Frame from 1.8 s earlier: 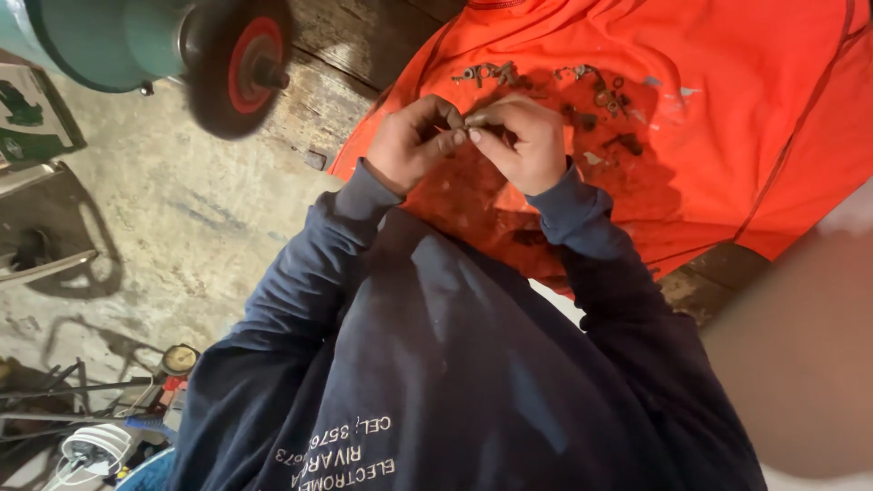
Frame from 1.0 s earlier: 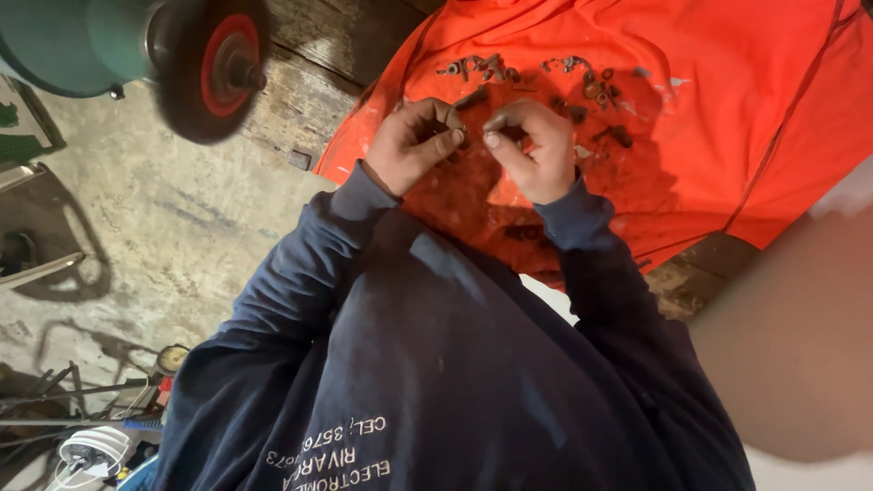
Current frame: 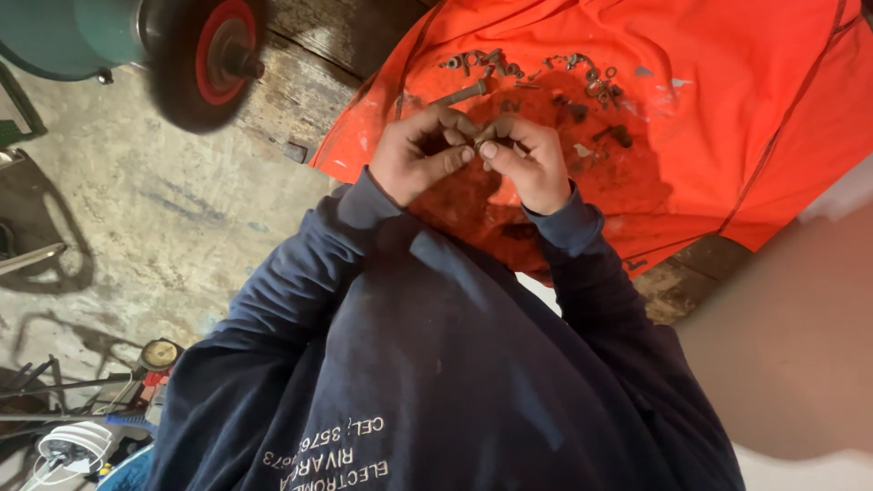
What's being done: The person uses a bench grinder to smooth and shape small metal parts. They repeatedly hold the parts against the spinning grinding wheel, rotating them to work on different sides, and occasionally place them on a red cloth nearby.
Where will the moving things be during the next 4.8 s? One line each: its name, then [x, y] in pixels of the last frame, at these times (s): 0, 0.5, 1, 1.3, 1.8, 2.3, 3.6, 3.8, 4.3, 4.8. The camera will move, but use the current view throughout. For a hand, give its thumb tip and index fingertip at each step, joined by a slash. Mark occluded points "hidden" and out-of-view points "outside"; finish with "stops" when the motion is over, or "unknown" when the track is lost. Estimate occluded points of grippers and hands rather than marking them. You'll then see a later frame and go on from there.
small metal washer: [476, 143] [478, 146] [474, 142] [468, 142] [445, 146] [425, 150] [410, 132] [412, 134] stops
left hand: [469, 157]/[470, 136] [465, 155]/[466, 138] [454, 142]/[452, 143] [446, 130]/[439, 145] [422, 158]/[423, 155] [423, 159]/[420, 159] [411, 151]/[411, 136] [411, 150]/[410, 136] [411, 145]/[409, 128] [414, 144]/[415, 136]
right hand: [486, 146]/[482, 142] [491, 148]/[483, 143] [495, 142]/[488, 134] [482, 143]/[479, 141] [459, 146]/[459, 135] [431, 148]/[433, 142] [425, 122]/[420, 127] [425, 118]/[419, 124] [426, 117]/[419, 119] [429, 130]/[427, 126]

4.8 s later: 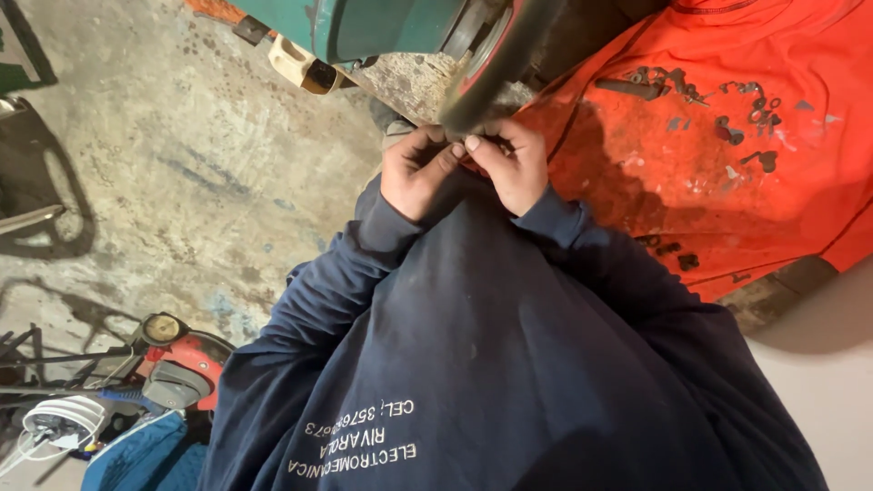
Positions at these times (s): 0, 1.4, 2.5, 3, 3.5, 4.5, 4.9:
small metal washer: [462, 142] [463, 141] [455, 138] [459, 140] [459, 141] [480, 139] [488, 138]
left hand: [459, 150]/[460, 142] [454, 145]/[449, 140] [446, 142]/[439, 135] [448, 146]/[443, 138] [452, 140]/[445, 135] [451, 139]/[445, 135] [455, 155]/[451, 153]
right hand: [473, 138]/[472, 134] [473, 134]/[468, 136] [466, 132]/[466, 125] [467, 136]/[461, 130] [472, 128]/[467, 129] [474, 128]/[469, 133] [501, 131]/[500, 134]

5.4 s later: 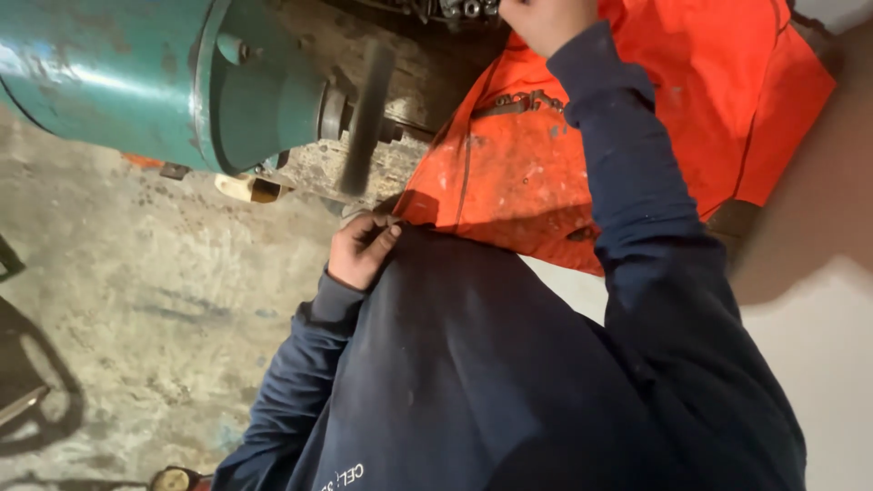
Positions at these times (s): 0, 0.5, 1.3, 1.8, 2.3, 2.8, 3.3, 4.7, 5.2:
small metal ring: hidden hidden hidden [398, 221] [397, 220] [391, 216] [380, 212] [368, 200] [366, 204]
left hand: [395, 230]/[394, 225] [389, 229]/[392, 232] [392, 232]/[388, 205] [399, 228]/[397, 213] [391, 226]/[387, 215] [388, 226]/[381, 217] [383, 224]/[374, 219] [364, 209]/[358, 197] [359, 207]/[355, 200]

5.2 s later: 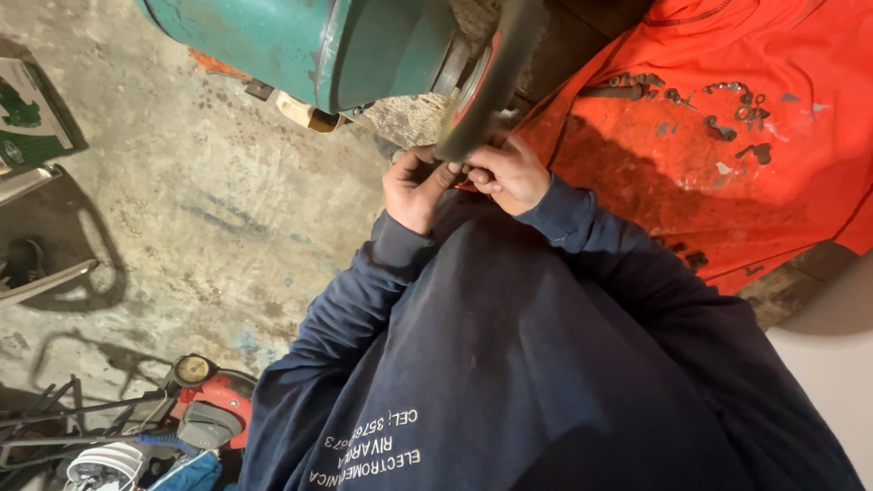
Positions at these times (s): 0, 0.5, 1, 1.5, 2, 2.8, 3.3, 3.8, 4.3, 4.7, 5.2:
left hand: [453, 166]/[450, 158] [452, 170]/[448, 161] [454, 174]/[452, 161] [458, 177]/[453, 161] [454, 187]/[452, 172] [456, 160]/[453, 157] [451, 157]/[450, 155] [450, 152]/[447, 150] [452, 164]/[450, 155] [452, 170]/[452, 155] [455, 177]/[456, 152]
right hand: [466, 149]/[458, 145] [467, 154]/[456, 152] [467, 165]/[473, 157] [469, 167]/[470, 165] [467, 182]/[470, 173] [474, 149]/[467, 145] [469, 147]/[467, 146] [472, 143]/[467, 144] [467, 158]/[466, 153] [477, 159]/[473, 154] [470, 160]/[462, 153]

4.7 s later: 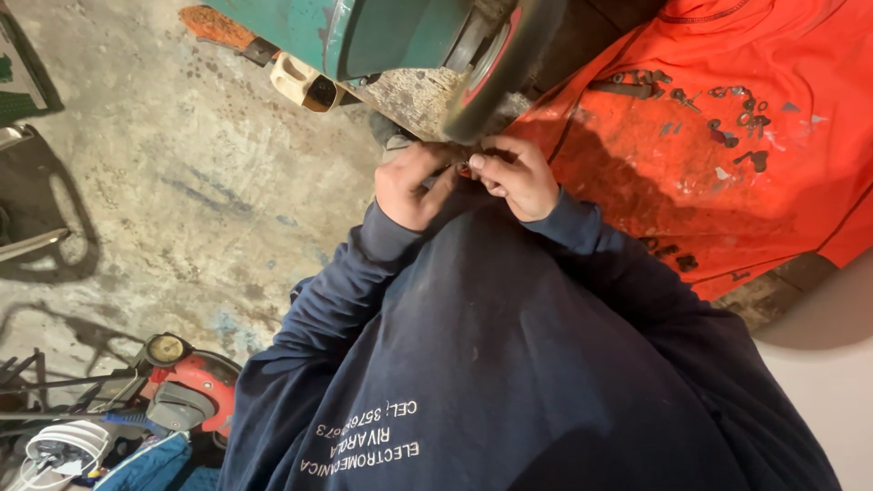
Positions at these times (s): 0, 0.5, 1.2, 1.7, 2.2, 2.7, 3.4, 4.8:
left hand: [453, 169]/[455, 155] [455, 176]/[458, 152] [456, 169]/[452, 154] [455, 159]/[448, 153] [453, 156]/[443, 154] [454, 162]/[445, 155] [453, 174]/[447, 171] [451, 141]/[452, 139]
right hand: [477, 160]/[473, 155] [470, 160]/[463, 153] [473, 162]/[465, 157] [471, 148]/[463, 148] [470, 143]/[464, 144] [471, 152]/[465, 151] [467, 165]/[468, 156] [475, 134]/[474, 136]

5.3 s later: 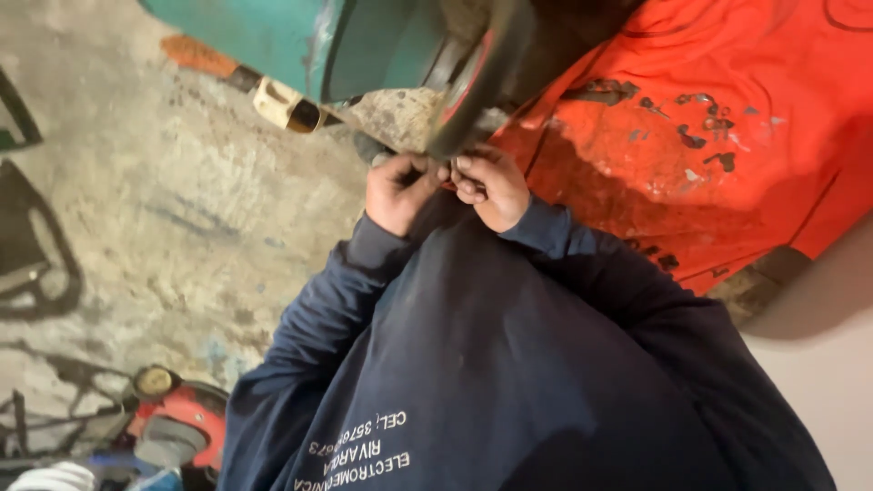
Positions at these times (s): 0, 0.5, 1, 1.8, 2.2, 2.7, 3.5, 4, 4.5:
small dark metal bolt: [629, 89] [629, 89] [629, 89] [621, 86] [617, 85] [516, 167] [448, 160] stops
left hand: [441, 172]/[440, 172] [454, 212]/[445, 214] [439, 202]/[424, 218] [476, 188]/[488, 147] [480, 187]/[487, 153] [488, 173]/[490, 164] [442, 168]/[442, 160] [440, 160]/[440, 152] [440, 156]/[444, 155]

